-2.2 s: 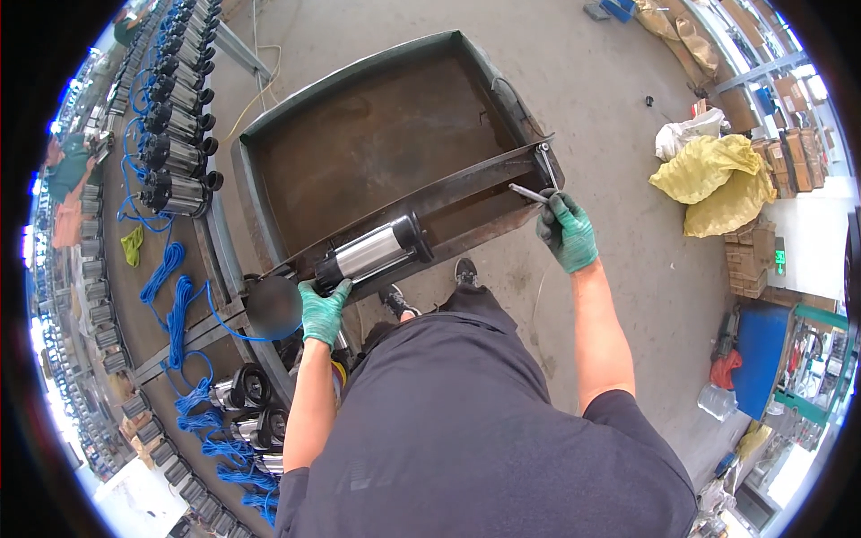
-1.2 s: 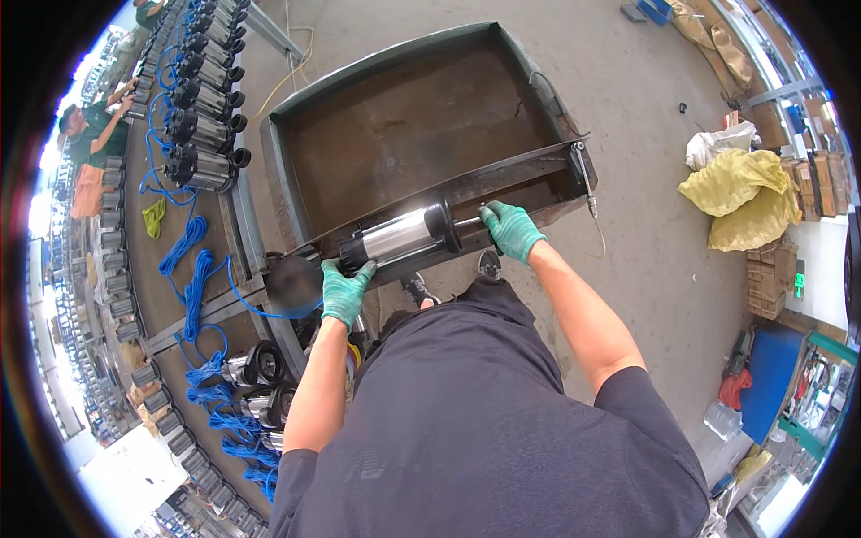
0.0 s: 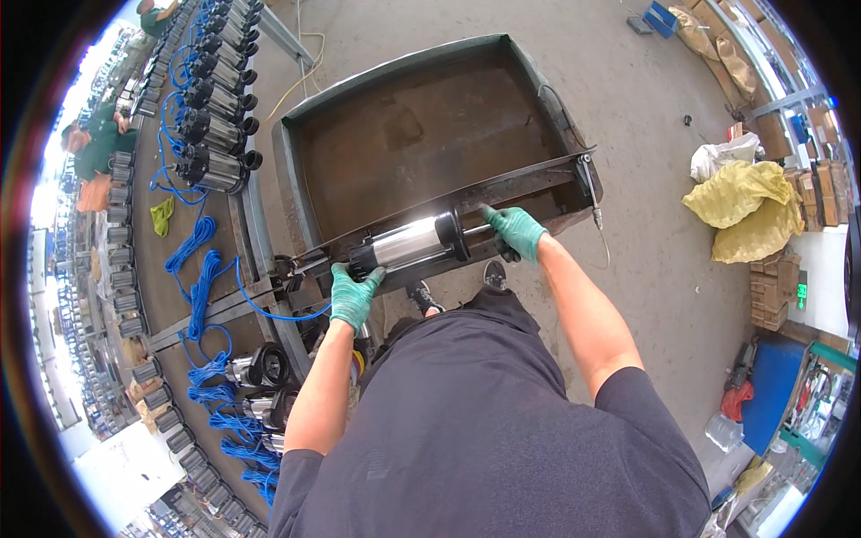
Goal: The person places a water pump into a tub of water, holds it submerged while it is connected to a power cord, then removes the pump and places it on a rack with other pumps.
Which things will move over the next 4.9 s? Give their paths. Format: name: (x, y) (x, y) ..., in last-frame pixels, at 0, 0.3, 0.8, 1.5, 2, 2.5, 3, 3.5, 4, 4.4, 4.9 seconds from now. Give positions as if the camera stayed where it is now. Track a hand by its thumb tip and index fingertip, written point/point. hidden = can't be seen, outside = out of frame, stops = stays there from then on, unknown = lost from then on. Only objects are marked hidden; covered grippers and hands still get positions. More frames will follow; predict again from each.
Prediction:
metal air chuck with hose: (592, 184) (592, 184) (592, 184) (592, 184) (592, 184) (592, 184) (592, 184) (588, 173) (541, 250) (525, 252) (524, 254)
right hand: (488, 204)/(483, 228) (487, 215)/(490, 219) (492, 210)/(500, 228) (490, 223)/(489, 215) (488, 220)/(492, 222) (494, 236)/(479, 208) (519, 226)/(507, 195) (591, 170)/(607, 164) (525, 209)/(522, 214) (515, 208)/(509, 215) (514, 206)/(509, 216)

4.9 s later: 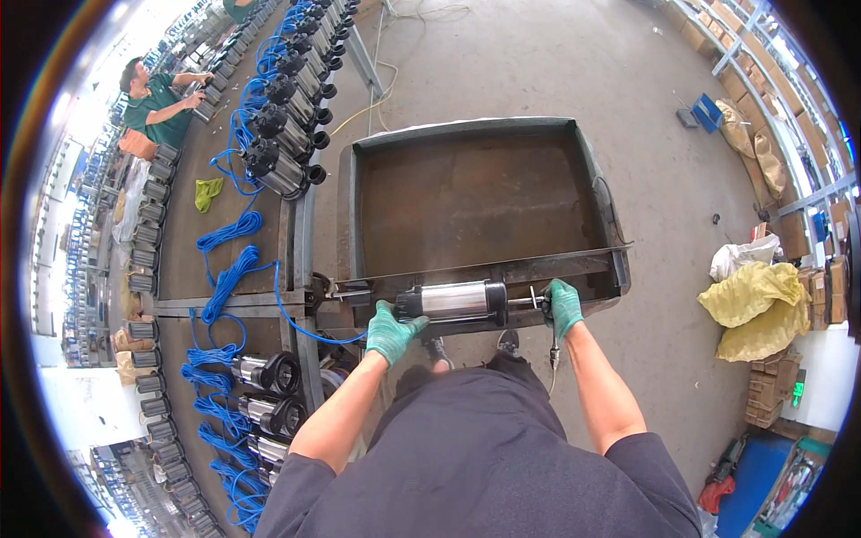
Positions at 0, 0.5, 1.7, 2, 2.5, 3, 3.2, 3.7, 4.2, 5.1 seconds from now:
metal T-handle test fitting: (351, 293) (351, 293) (349, 295) (355, 294) (369, 309) (369, 311) (374, 310) (376, 308) (366, 308) (376, 308)
metal air chuck with hose: (553, 330) (563, 325) (606, 279) stops
left hand: (426, 321)/(395, 308) (422, 320)/(394, 307) (337, 291)/(332, 286) (348, 287)/(349, 287) (365, 305)/(369, 305) (361, 299)/(375, 302) (373, 315)/(376, 301) (379, 317)/(378, 299) (372, 311)/(380, 301) (380, 311)/(374, 296)
right hand: (550, 285)/(544, 293) (561, 295)/(559, 288) (481, 276)/(486, 269) (488, 276)/(489, 273) stops

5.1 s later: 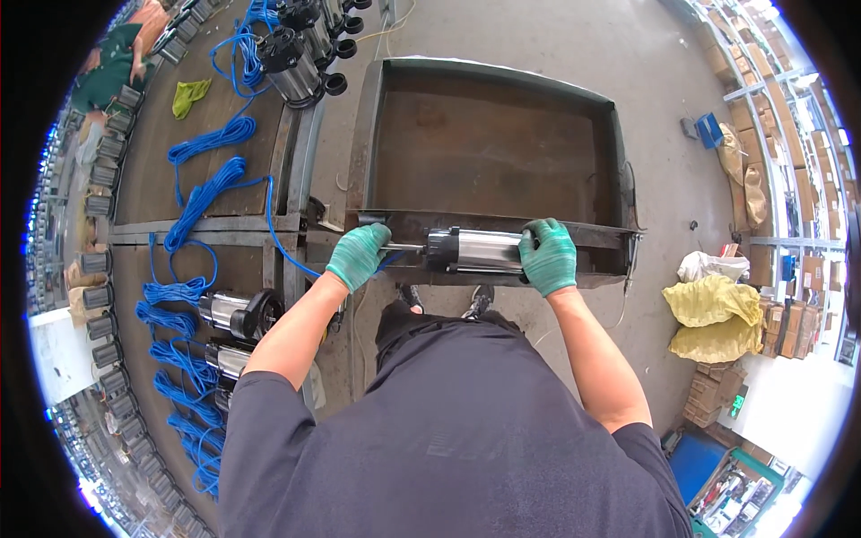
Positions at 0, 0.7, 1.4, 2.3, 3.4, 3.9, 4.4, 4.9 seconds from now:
metal air chuck with hose: (632, 260) (632, 260) (632, 260) (632, 260) (628, 259) (480, 266) (348, 287) (356, 275)
left hand: (387, 250)/(384, 232) (388, 257)/(383, 248) (387, 257)/(374, 259) (379, 253)/(369, 249) (370, 282)/(364, 274) (481, 260)/(469, 229) (325, 234)/(338, 250) (352, 228)/(358, 245)
right hand: (528, 233)/(529, 230) (526, 233)/(528, 232) (528, 234)/(528, 231) (526, 234)/(527, 230) (620, 265)/(612, 271) (464, 292)/(462, 277) (514, 236)/(517, 230) (518, 231)/(518, 230)

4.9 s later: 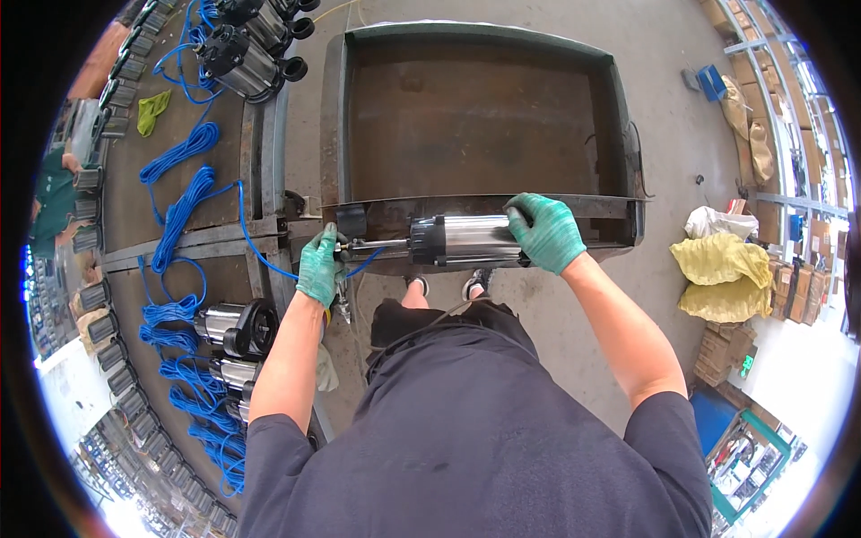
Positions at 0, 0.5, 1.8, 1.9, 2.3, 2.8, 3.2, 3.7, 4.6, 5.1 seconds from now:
steel and black water pump with blue cord: (475, 239) (476, 239) (475, 234) (475, 234) (475, 234) (482, 239) (531, 164) (491, 147) (471, 145) (471, 145)
metal T-handle test fitting: (378, 243) (378, 243) (378, 243) (378, 243) (378, 243) (378, 243) (425, 144) (424, 145) (399, 148) (399, 148)
metal air chuck with hose: (339, 278) (342, 281) (646, 237) (641, 242) (634, 222) (642, 224) stops
left hand: (331, 223)/(341, 239) (339, 223)/(346, 240) (338, 226)/(338, 228) (325, 246)/(316, 247) (330, 293)/(313, 275) (306, 276)/(299, 267) (324, 203)/(307, 216) (395, 164)/(384, 183) (385, 169)/(374, 187) (378, 169)/(365, 189)
right hand: (512, 212)/(511, 209) (511, 214)/(513, 214) (639, 262)/(643, 261) (640, 258)/(644, 258) (624, 232)/(632, 230) (534, 228)/(530, 219) (591, 160)/(591, 151) (525, 137)/(529, 126) (585, 156)/(585, 148) (596, 161)/(599, 167)

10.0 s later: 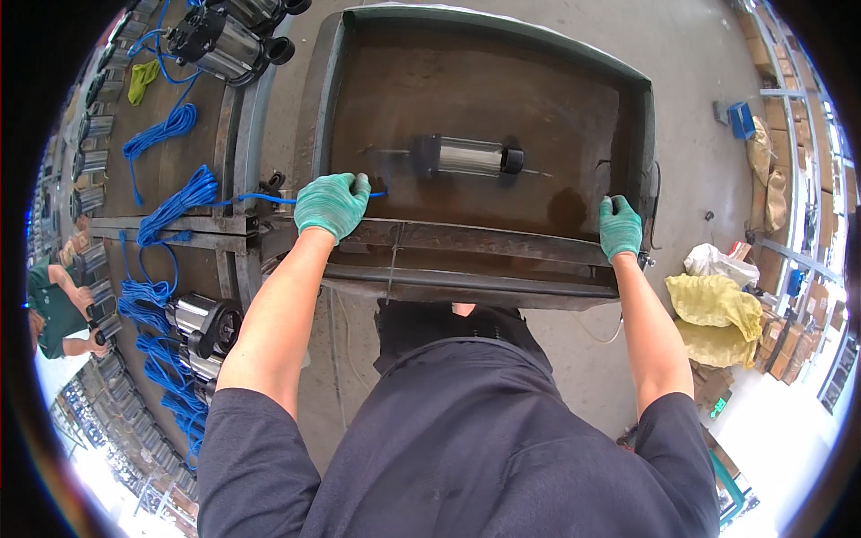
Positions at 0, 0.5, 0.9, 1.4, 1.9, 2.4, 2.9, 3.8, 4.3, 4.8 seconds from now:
steel and black water pump with blue cord: (468, 156) (468, 156) (466, 157) (487, 167) (444, 268) (453, 275) (449, 262) (458, 257) stops
metal T-handle test fitting: (537, 172) (537, 172) (539, 185) (541, 208) (544, 240) hidden hidden hidden hidden hidden
metal T-handle test fitting: (387, 151) (387, 151) (387, 151) (386, 158) (325, 250) (344, 258) (345, 254) (354, 253) (359, 250) (353, 257)
left hand: (362, 175)/(348, 194) (375, 182)/(356, 189) (369, 187)/(360, 189) (321, 164)/(317, 176) (195, 273)/(197, 283) (270, 328)/(259, 319) (324, 251)/(327, 239) (339, 240)/(341, 252) (347, 231)/(347, 232) (337, 264)/(335, 241)
right hand: (606, 198)/(609, 203) (540, 163)/(555, 161) (509, 157)/(529, 146) (545, 163)/(563, 141) (527, 253)/(542, 235) (511, 278)/(530, 259) (490, 267)/(494, 244) (505, 258)/(504, 245) stops

